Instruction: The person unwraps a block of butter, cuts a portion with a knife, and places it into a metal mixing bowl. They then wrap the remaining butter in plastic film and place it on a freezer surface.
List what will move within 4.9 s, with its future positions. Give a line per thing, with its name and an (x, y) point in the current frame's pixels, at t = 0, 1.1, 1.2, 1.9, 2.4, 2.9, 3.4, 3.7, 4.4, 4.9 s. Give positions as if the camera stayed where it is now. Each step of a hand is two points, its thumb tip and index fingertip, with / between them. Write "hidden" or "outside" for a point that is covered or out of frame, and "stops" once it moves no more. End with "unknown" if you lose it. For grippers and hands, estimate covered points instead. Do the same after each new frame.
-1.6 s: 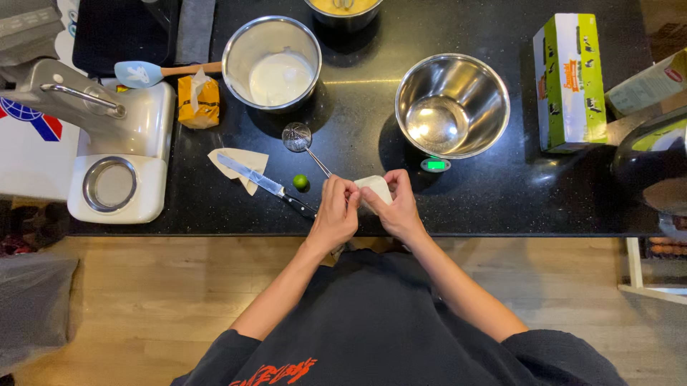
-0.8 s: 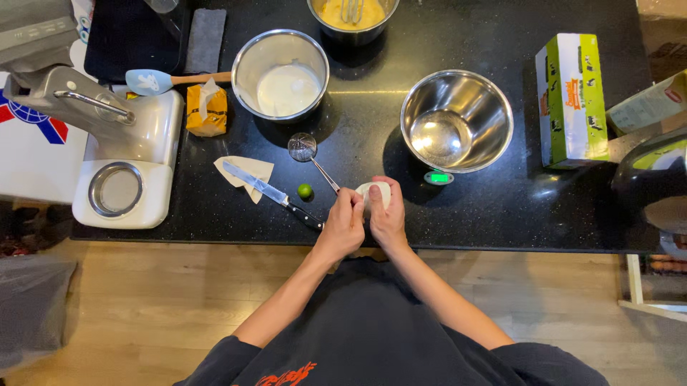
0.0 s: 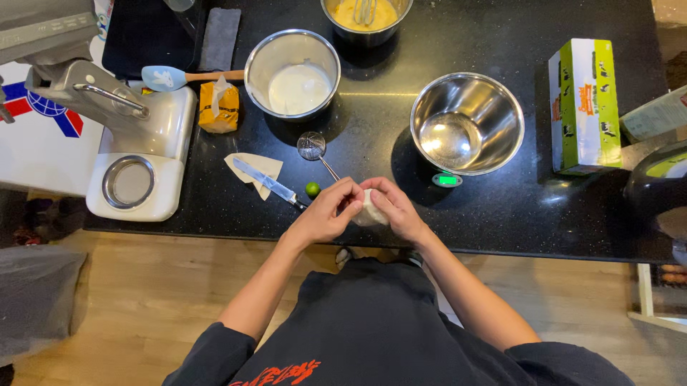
small butter block: (370, 209) (377, 202) (384, 198) (380, 198) (372, 194) (369, 213) (373, 217) (373, 219) (365, 206) (362, 211)
clear plastic wrap: (369, 210) (375, 203) (383, 200) (380, 208) (375, 212) (371, 231) (376, 235) (381, 238) (349, 215) (352, 217)
left hand: (362, 206)/(358, 204) (359, 198)/(359, 193) (351, 191)/(349, 187) (376, 226)/(373, 220) (374, 231)/(371, 230) (372, 205)/(364, 198) (367, 215)/(361, 215) (368, 217)/(362, 215) (315, 207)/(322, 213) (330, 194)/(338, 197)
right hand: (374, 194)/(362, 189) (381, 180)/(373, 184) (391, 176)/(384, 180) (397, 177)/(382, 183) (388, 171)/(373, 175) (376, 189)/(367, 191) (382, 188)/(374, 194) (384, 184)/(377, 195) (387, 188)/(376, 194) (371, 201)/(353, 203)

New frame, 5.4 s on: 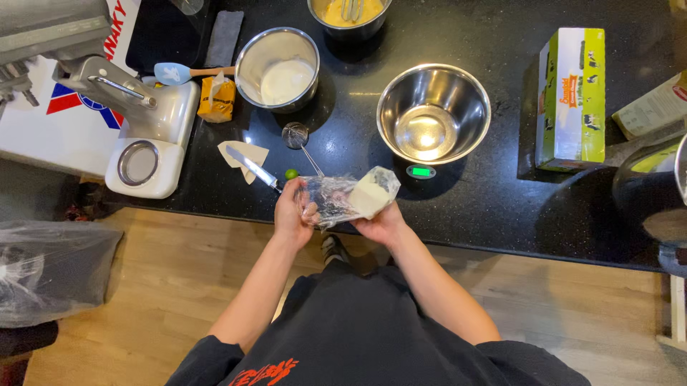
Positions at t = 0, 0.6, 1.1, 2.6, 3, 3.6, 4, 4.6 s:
small butter block: (370, 194) (362, 194) (341, 196) (435, 136) (424, 147) stops
clear plastic wrap: (341, 198) (344, 205) (329, 196) (440, 135) (439, 146) (422, 135) (406, 141) (395, 122)
left hand: (296, 183)/(304, 186) (334, 206)/(338, 189) (337, 190)/(346, 179) (416, 132)/(415, 136) (417, 134)/(413, 139) (396, 131)/(413, 129) (382, 145)/(390, 132) (375, 140)/(376, 114)
right hand: (376, 185)/(354, 185) (365, 185)/(359, 178) (354, 195)/(358, 181) (461, 136)/(458, 146) (466, 139)/(462, 148) (430, 160)/(433, 165) (424, 181)/(432, 178) (425, 149)/(430, 146)

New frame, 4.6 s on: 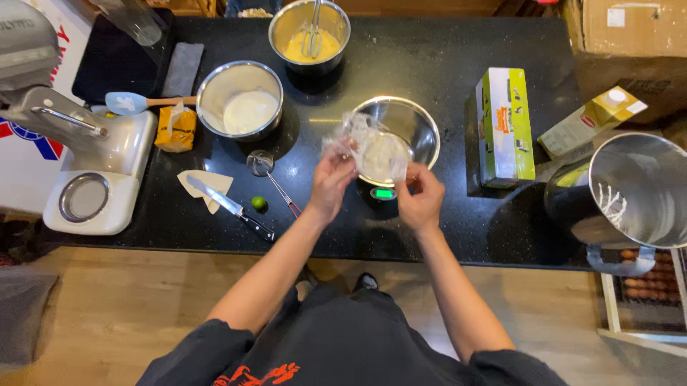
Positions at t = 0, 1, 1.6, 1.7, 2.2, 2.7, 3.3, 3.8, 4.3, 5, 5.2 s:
clear plastic wrap: (369, 148) (326, 153) (319, 24) (295, 19) hidden hidden hidden hidden hidden hidden hidden
long green and white butter box: (505, 125) (505, 125) (505, 125) (505, 125) (505, 125) (505, 125) (505, 125) (601, 169) (574, 205) (425, 282) (396, 241)
left hand: (351, 164)/(349, 140) (304, 163)/(320, 143) (249, 184)/(251, 175) (236, 193)/(240, 184) (253, 163)/(257, 159) (279, 164)/(283, 160) (367, 213)/(369, 212) (389, 244)/(390, 245) (486, 281)/(475, 216) (388, 302)/(381, 248) (348, 283)/(326, 242)
right hand: (399, 172)/(402, 169) (347, 163)/(353, 161) (330, 48)/(340, 34) (300, 36)/(311, 22) (325, 93)/(326, 92) (357, 152)/(358, 149) (503, 213)/(510, 213) (539, 219)/(586, 218) (478, 243)/(455, 239) (419, 255)/(377, 271) (387, 251)/(364, 266)

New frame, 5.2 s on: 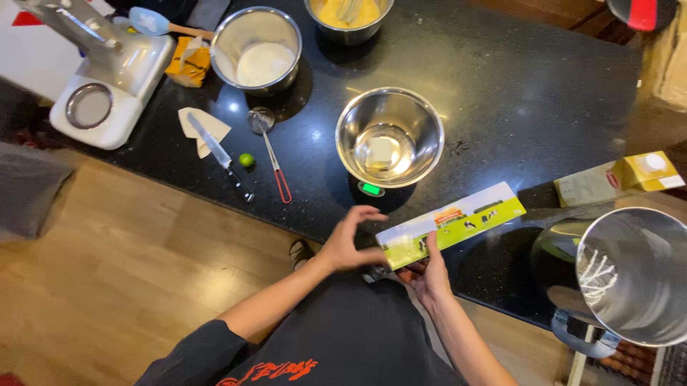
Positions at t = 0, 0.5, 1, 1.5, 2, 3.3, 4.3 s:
long green and white butter box: (451, 226) (462, 236) (527, 173) stops
black-handled serrated knife: (220, 155) (220, 155) (220, 155) (220, 155) (251, 144) (489, 131) (317, 145)
shiny steel mixing bowl: (390, 138) (412, 151) (390, 114) (398, 104) (433, 35) stops
kitchen scale with green display: (370, 189) (383, 198) (375, 154) (372, 96) stops
white paper towel: (203, 130) (203, 130) (203, 130) (203, 130) (203, 130) (203, 130) (290, 132)
left hand: (386, 254)/(373, 208) (393, 195)/(371, 175) (390, 158)/(367, 136) (353, 143)/(331, 131) (262, 145)/(250, 155) (416, 159)/(418, 158) (293, 141)/(285, 141)
right hand: (434, 234)/(405, 242) (432, 231)/(425, 263) (418, 125)/(434, 125) (423, 119)/(426, 120) (416, 128)/(414, 130) (457, 166)/(439, 177) (341, 179)/(346, 179)

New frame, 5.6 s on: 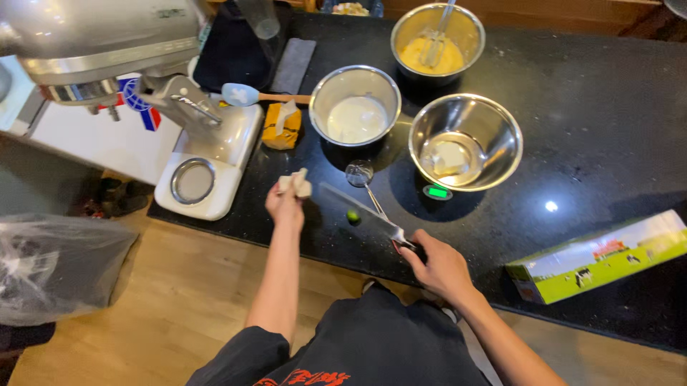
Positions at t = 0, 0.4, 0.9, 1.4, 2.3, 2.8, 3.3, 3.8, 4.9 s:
long green and white butter box: (599, 257) (599, 257) (599, 257) (599, 257) (599, 257) (577, 222) (565, 223) (572, 228) (543, 263)
black-handled serrated knife: (371, 217) (392, 195) (394, 190) (396, 194) (555, 260) (569, 283) (605, 328) (646, 334) (631, 290)
white paper towel: (295, 184) (300, 152) (299, 118) (438, 257) stops
small green lime: (353, 216) (353, 216) (353, 216) (349, 158) (376, 196) stops
left hand: (298, 177)/(286, 177) (319, 168)/(308, 162) (323, 164)/(309, 143) (359, 169)/(349, 157) (520, 286)/(507, 226) (544, 276)/(529, 231) (537, 275)/(518, 234) (526, 271)/(524, 224) (490, 272)/(519, 231)
right hand: (405, 252)/(417, 245) (409, 229)/(420, 229) (408, 225)/(418, 225) (411, 232)/(421, 232) (554, 312)/(554, 315) (591, 334)/(590, 338) (657, 384)/outside outside (686, 318)/outside

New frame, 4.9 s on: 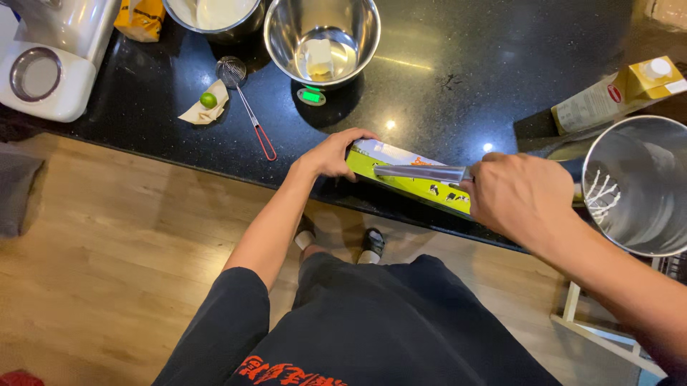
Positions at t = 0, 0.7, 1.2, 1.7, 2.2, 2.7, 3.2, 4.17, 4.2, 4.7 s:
black-handled serrated knife: (435, 173) (412, 203) (414, 196) (396, 207) (395, 204) (406, 181) (397, 124) (418, 122) (419, 122) (406, 128)
left hand: (355, 182)/(377, 142) (350, 177)/(370, 138) (348, 179)/(367, 142) (342, 186)/(358, 148) (341, 186)/(358, 148) (337, 186)/(355, 150) (363, 165)/(364, 154) (369, 134)/(361, 131) (368, 137)/(361, 134) (370, 169)/(363, 157)
right hand: (464, 188)/(489, 190) (434, 233)/(444, 228) (436, 221)/(444, 213) (413, 237)/(421, 235) (416, 233)/(429, 248) (429, 223)/(430, 246) (396, 180)/(415, 176) (398, 181)/(418, 167) (398, 181)/(419, 168) (391, 197)/(421, 173)

